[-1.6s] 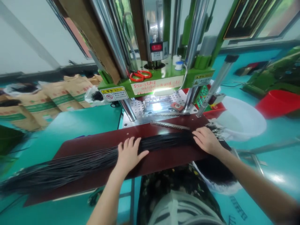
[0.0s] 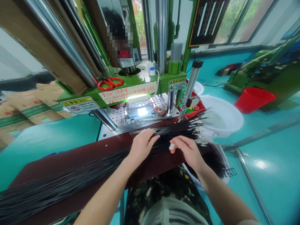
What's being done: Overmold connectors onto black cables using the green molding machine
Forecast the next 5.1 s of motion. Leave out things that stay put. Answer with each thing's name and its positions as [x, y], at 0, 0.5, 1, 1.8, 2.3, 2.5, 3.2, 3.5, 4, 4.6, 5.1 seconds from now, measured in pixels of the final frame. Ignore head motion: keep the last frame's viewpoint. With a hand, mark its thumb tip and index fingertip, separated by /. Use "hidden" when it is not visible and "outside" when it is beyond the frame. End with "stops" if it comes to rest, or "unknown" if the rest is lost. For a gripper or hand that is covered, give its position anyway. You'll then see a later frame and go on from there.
small bunch of black cables with connectors: [159, 132] [163, 131] [177, 145] [188, 134] [191, 135] [190, 136] [192, 138] [192, 139] [195, 137] [190, 128] [189, 129]
left hand: [158, 135]/[157, 135] [158, 134]/[158, 134] [170, 153]/[169, 161] [185, 137]/[181, 140] [188, 140]/[184, 145] [187, 137]/[183, 141] [189, 138]/[185, 146] [188, 137]/[185, 147] [195, 142]/[192, 147] [188, 134]/[187, 137] [189, 134]/[189, 138]
right hand: [175, 141]/[171, 142] [181, 131]/[178, 126] [186, 129]/[186, 123] [199, 130]/[197, 125] [206, 127]/[200, 126] [202, 130]/[199, 128] [205, 127]/[206, 128] [207, 127]/[205, 126] [208, 128]/[203, 126] [212, 132]/[212, 133] [201, 133]/[197, 132]

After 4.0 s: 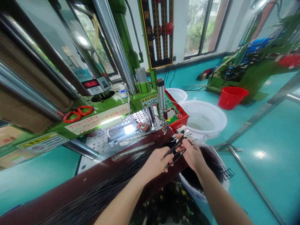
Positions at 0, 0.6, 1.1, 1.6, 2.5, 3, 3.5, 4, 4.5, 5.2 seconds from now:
small bunch of black cables with connectors: [172, 150] [168, 141] [167, 143] [176, 153] [144, 175] [134, 178] [147, 179] [149, 179] [146, 178] [143, 182]
metal connector holder bar: [134, 151] [134, 151] [134, 151] [134, 151] [134, 151] [130, 151] [144, 153] [145, 153] [149, 150] [144, 154]
left hand: [173, 155]/[171, 161] [167, 148]/[166, 152] [166, 149]/[167, 153] [175, 160]/[176, 164] [146, 161]/[150, 165] [133, 163]/[138, 166] [152, 167]/[151, 172] [154, 169]/[153, 173] [149, 164]/[148, 169] [143, 164]/[146, 167]
right hand: [182, 139]/[179, 137] [185, 142]/[186, 143] [178, 145]/[175, 144] [186, 140]/[185, 141] [147, 146]/[142, 145] [148, 145]/[147, 146] [154, 159]/[154, 160] [155, 161]/[153, 157] [159, 157]/[157, 151] [156, 162]/[154, 156]

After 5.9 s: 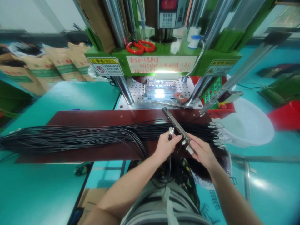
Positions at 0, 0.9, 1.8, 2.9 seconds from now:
small bunch of black cables with connectors: [170, 147] [170, 148] [159, 149] [161, 153]
metal connector holder bar: [178, 127] [177, 128] [176, 129] [173, 134]
left hand: [182, 135]/[174, 140] [177, 135]/[172, 141] [159, 128]/[163, 133] [162, 130]/[161, 143]

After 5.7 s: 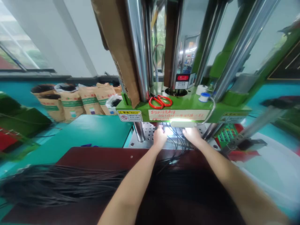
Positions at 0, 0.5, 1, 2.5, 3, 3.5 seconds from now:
right hand: [184, 130]/[184, 130] [182, 126]/[182, 126] [180, 129]/[179, 127] [174, 124]/[172, 124] [177, 128]/[176, 129] [178, 125]/[176, 124]

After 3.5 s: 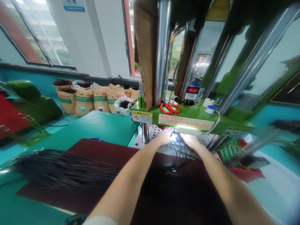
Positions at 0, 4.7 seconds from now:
small bunch of black cables with connectors: [178, 149] [187, 162]
left hand: [175, 135]/[175, 127] [118, 214]/[115, 203]
right hand: [181, 133]/[180, 132] outside/[239, 218]

